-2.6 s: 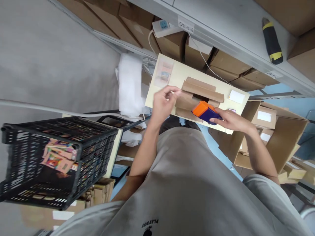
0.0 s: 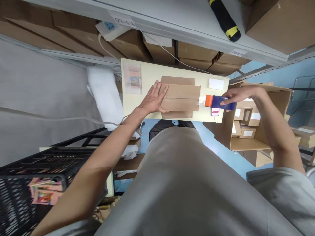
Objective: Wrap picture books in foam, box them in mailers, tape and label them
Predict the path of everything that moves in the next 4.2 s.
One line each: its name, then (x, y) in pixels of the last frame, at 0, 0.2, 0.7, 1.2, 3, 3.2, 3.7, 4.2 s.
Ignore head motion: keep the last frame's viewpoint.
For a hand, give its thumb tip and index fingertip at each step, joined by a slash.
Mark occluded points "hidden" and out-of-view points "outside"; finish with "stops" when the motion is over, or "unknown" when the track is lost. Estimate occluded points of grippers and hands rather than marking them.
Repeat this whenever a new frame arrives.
orange and blue tape dispenser: (215, 100) (224, 100) (212, 99) (215, 83) outside stops
brown cardboard mailer box: (180, 98) (179, 98) (177, 98) (179, 97) (181, 97) (180, 93) (176, 88) (178, 87)
left hand: (171, 115)/(169, 86) (171, 115)/(169, 87) (173, 113)/(168, 87) (179, 111)/(170, 77) (163, 94)/(165, 98) (155, 92)/(159, 95) (150, 108)/(153, 107) unknown

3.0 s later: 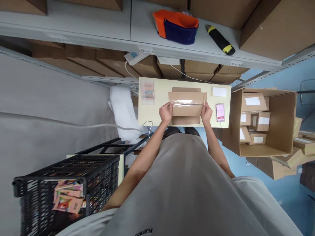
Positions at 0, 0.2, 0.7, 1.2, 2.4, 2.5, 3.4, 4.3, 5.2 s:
brown cardboard mailer box: (187, 106) (186, 102) (180, 98) (182, 98) (179, 90) (179, 90) (179, 89) (172, 90) (177, 87)
foam-wrapped picture book: (147, 92) (147, 92) (147, 92) (147, 92) (147, 92) (147, 92) (147, 92) (147, 92) (168, 88)
left hand: (172, 102)/(174, 106) (166, 100)/(169, 103) (161, 115)/(164, 114) unknown
right hand: (205, 104)/(205, 101) (206, 101)/(205, 98) (200, 114)/(197, 113) (202, 96)/(199, 98) (177, 86)/(175, 88) (177, 86)/(175, 88) (189, 95)/(186, 97) (177, 106)/(179, 103) (168, 91)/(169, 88)

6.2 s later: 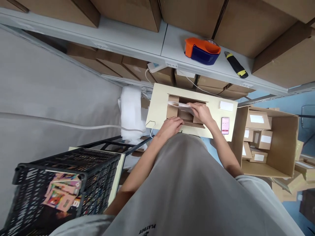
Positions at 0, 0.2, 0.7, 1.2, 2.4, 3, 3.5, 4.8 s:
foam-wrapped picture book: (181, 105) (184, 106) (198, 110) (183, 112) (189, 109) hidden hidden hidden
left hand: (181, 125)/(184, 125) (186, 122)/(186, 123) (180, 122)/(181, 119) (174, 124)/(177, 115) (179, 113)/(173, 97) (176, 109)/(178, 107) (178, 107)/(179, 102) (185, 68)/(190, 66)
right hand: (193, 108)/(185, 104) (196, 110)/(190, 106) (209, 112)/(203, 109) (191, 112)/(187, 111) (205, 118)/(211, 110) (199, 111)/(202, 111) (201, 108)/(202, 114) (202, 57)/(206, 51)

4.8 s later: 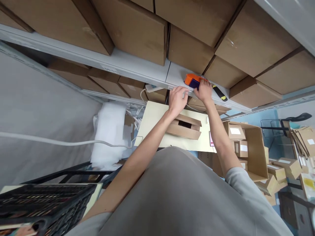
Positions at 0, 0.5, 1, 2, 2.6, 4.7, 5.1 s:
orange and blue tape dispenser: (193, 81) (187, 101) (186, 118) (185, 124) (186, 129) (182, 124) (184, 125)
left hand: (185, 93)/(189, 92) (181, 111)/(182, 110) (180, 126)/(179, 125) (177, 121)/(175, 121) (168, 120)/(167, 123) unknown
right hand: (195, 86)/(198, 82) (186, 109)/(185, 102) (181, 126)/(179, 122) (185, 133)/(185, 128) (189, 136)/(193, 135) (182, 128)/(187, 129) (182, 130)/(188, 130)

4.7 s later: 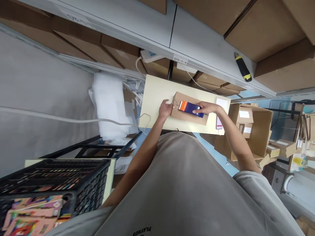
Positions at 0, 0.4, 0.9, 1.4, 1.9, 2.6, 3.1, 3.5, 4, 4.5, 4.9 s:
orange and blue tape dispenser: (191, 109) (192, 110) (194, 110) (209, 114) (223, 120) (223, 121) (219, 119) (226, 83) (214, 48) (218, 51) (218, 51)
brown cardboard mailer box: hidden (191, 109) (190, 110) (190, 110) (188, 110) (189, 110) (191, 110) (199, 113) (199, 113) (197, 112) (191, 110)
right hand: (191, 114)/(195, 114) (191, 116)/(196, 115) (191, 116)/(196, 115) (207, 121)/(211, 122) (220, 124)/(224, 125) (223, 125)/(224, 125) (218, 124)/(218, 123) (225, 92)/(228, 86) (215, 58)/(216, 47) (215, 103)/(219, 92) (202, 114)/(210, 110)

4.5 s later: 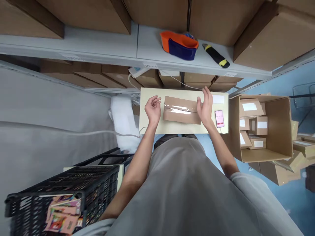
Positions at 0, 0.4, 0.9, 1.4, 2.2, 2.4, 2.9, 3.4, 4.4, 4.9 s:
orange and blue tape dispenser: (180, 45) (180, 45) (180, 45) (180, 45) (180, 45) (180, 45) (178, 44) (185, 115) (196, 133) (201, 134)
brown cardboard mailer box: (182, 110) (182, 111) (182, 110) (175, 101) (167, 106) stops
left hand: (160, 102)/(159, 96) (180, 111)/(164, 102) (165, 109)/(165, 106) (155, 113)/(155, 111) (149, 101)/(150, 101) (150, 91)/(154, 89) (156, 95)/(157, 93) (185, 127)/(183, 126) (189, 140)/(188, 134) (193, 140)/(196, 135)
right hand: (196, 97)/(200, 86) (192, 112)/(202, 108) (202, 111)/(201, 110) (193, 113)/(194, 113) (190, 106)/(191, 107) (186, 80)/(187, 79) (181, 55)/(185, 51) (185, 124)/(184, 120) (198, 136)/(195, 131) (205, 134)/(200, 134)

